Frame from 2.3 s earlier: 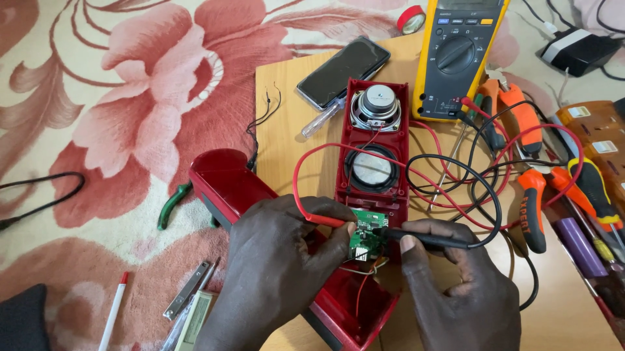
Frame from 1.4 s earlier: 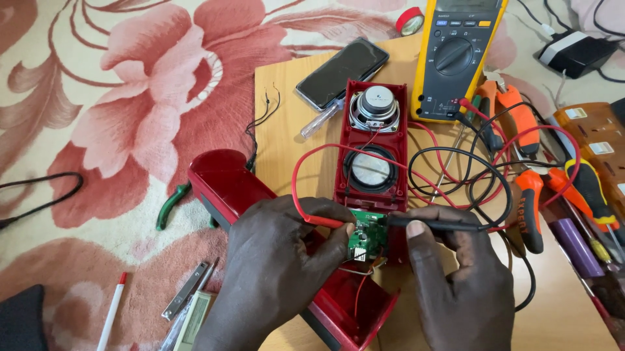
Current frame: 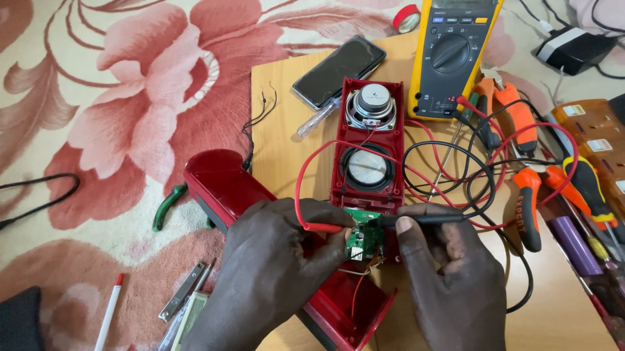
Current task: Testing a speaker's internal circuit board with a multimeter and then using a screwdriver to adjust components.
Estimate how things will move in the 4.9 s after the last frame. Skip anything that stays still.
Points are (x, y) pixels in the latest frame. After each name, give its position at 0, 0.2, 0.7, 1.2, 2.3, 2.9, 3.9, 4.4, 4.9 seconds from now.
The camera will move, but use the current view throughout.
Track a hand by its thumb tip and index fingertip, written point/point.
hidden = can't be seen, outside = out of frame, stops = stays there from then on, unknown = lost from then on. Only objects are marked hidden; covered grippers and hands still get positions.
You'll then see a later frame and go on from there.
right hand: (406, 215)/(406, 206) (407, 214)/(406, 205) (406, 215)/(406, 206) (408, 217)/(406, 207) (407, 224)/(405, 214) (406, 231)/(402, 220) (406, 228)/(404, 218) (402, 234)/(399, 221) (403, 238)/(401, 221)

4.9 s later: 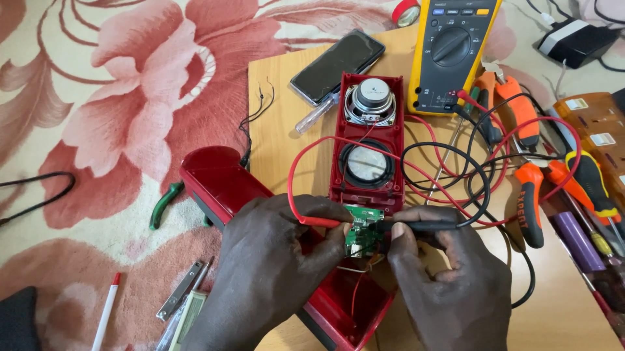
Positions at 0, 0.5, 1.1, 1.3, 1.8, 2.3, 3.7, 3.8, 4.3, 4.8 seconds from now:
red multimeter probe: (320, 221) (321, 221) (321, 222) (321, 222) (321, 221) (322, 221) (320, 213) (320, 217) (321, 214) (325, 209)
black multimeter probe: (418, 225) (421, 220) (416, 219) (418, 217) (427, 218) (445, 237) (453, 212) (452, 213) (439, 204) (433, 209)
green circuit board: (363, 231) (363, 231) (363, 231) (363, 231) (364, 231) (363, 232) (365, 234) (366, 237) (365, 242) (368, 245)
left hand: (336, 228)/(347, 222) (337, 229)/(348, 223) (335, 230)/(347, 222) (337, 229)/(346, 223) (337, 228)/(346, 223) (333, 229)/(344, 224) (335, 228)/(340, 229) (334, 228)/(340, 232) (336, 229)/(336, 239) (342, 230)/(347, 234)
right hand: (403, 234)/(402, 217) (406, 226)/(405, 214) (401, 224)/(400, 212) (403, 225)/(401, 212) (414, 223)/(411, 213) (448, 207)/(433, 218) (420, 216)/(413, 193) (418, 212)/(412, 190) (411, 211)/(408, 201) (406, 215)/(401, 202)

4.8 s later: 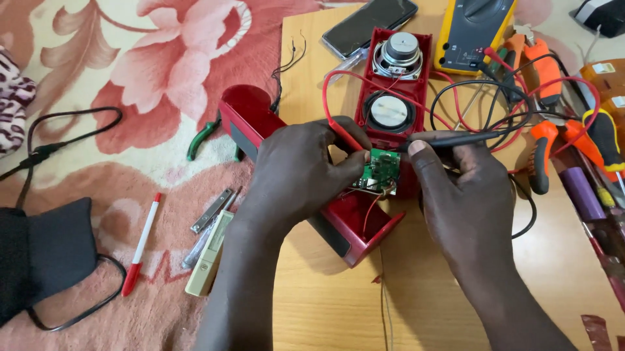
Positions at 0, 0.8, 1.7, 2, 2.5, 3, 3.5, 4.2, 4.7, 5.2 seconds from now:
red multimeter probe: (346, 137) (346, 134) (346, 136) (348, 138) (346, 138) (345, 139) (342, 132) (339, 128) (341, 125) (347, 117)
black multimeter probe: (444, 142) (444, 147) (437, 147) (433, 148) (430, 149) (433, 151) (443, 144) (452, 139) (466, 114) (396, 133)
left hand: (360, 156)/(363, 161) (355, 156)/(360, 161) (353, 154)/(362, 157) (355, 154)/(363, 155) (356, 153)/(362, 156) (355, 154)/(361, 157) (350, 152)/(355, 158) (351, 147)/(352, 151) (364, 134)/(331, 164) (373, 136)/(324, 155)
right hand: (419, 145)/(415, 139) (422, 154)/(414, 149) (411, 156)/(405, 150) (407, 154)/(402, 151) (403, 155)/(400, 148) (405, 159)/(399, 151) (418, 150)/(409, 147) (424, 142)/(417, 148) (449, 130)/(445, 126) (390, 159)/(394, 136)

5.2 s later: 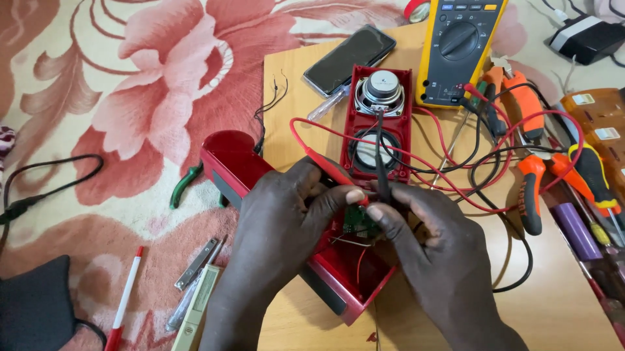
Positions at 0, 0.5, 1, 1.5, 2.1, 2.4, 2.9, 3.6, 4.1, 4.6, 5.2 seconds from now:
red multimeter probe: (332, 171) (372, 174) (470, 169) (479, 172) (465, 185) stops
black multimeter probe: (383, 183) (401, 194) (457, 222) (453, 204) stops
green circuit board: (359, 221) (359, 221) (373, 216) (374, 216) (376, 222) stops
yellow and black screwdriver: (594, 175) (594, 175) (594, 175) (594, 175) (594, 175) (594, 175) (594, 175) (616, 178) outside outside outside
left hand: (360, 188)/(311, 209) (368, 194)/(369, 202) (356, 200)/(365, 187) (353, 199)/(360, 194) (355, 198)/(359, 198) (355, 198)/(356, 195) (356, 197)/(355, 197) (357, 197)/(354, 193) (356, 198)/(355, 196) (355, 199)/(357, 198) (355, 201)/(360, 197)
right hand: (379, 212)/(381, 185) (375, 213)/(382, 179) (465, 189)/(472, 180) (471, 186)/(518, 155) (534, 178)/(549, 158) (612, 193)/(601, 181) outside (593, 196)/(620, 190) outside outside (536, 168)/outside

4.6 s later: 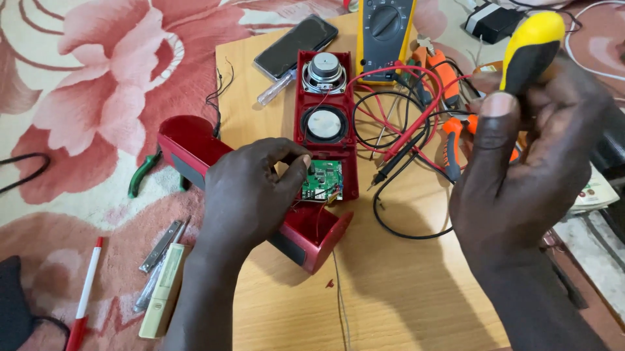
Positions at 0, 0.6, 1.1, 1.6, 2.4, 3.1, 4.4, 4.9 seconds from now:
yellow and black screwdriver: (530, 54) (447, 66) (380, 66) (357, 65) (376, 50) (385, 46) (398, 54) (378, 58)
left hand: (302, 160)/(305, 161) (302, 161)/(307, 160) (304, 163)/(307, 162) (321, 157)/(323, 145) (303, 169)/(311, 157) (290, 176)/(310, 164) (288, 176)/(302, 153) (282, 176)/(305, 155)
right hand: (506, 98)/(533, 69) (418, 99)/(485, 54) (377, 96)/(439, 39) (358, 93)/(418, 31) (374, 74)/(437, 11) (389, 73)/(439, 22) (394, 59)/(431, 21) (425, 47)/(431, 11)

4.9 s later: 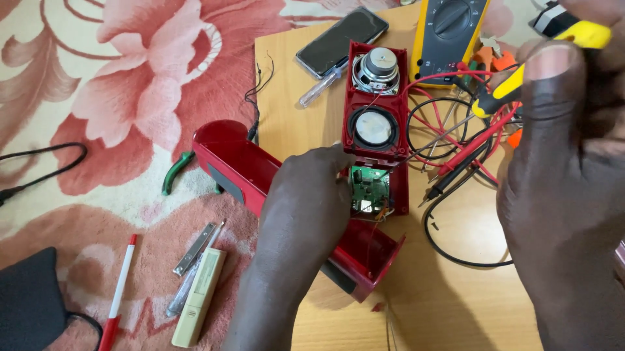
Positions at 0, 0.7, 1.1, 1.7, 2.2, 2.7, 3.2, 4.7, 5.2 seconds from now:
yellow and black screwdriver: (532, 70) (530, 76) (549, 67) (507, 60) (505, 55) (529, 59) (535, 36) (357, 133) (352, 129)
left hand: (330, 187)/(353, 163) (332, 182)/(356, 164) (331, 179)/(352, 178) (338, 182)/(349, 186) (336, 185)/(352, 175) (333, 183)/(350, 178) (332, 181)/(351, 172) (337, 186)/(345, 175) (342, 185)/(350, 177)
right hand: (558, 53)/(568, 7) (575, 50)/outside (612, 49)/(560, 12) (416, 131)/(417, 107) (427, 131)/(417, 99) (416, 134)/(420, 109) (428, 130)/(419, 105) (395, 173)/(400, 185) (392, 172)/(399, 182)

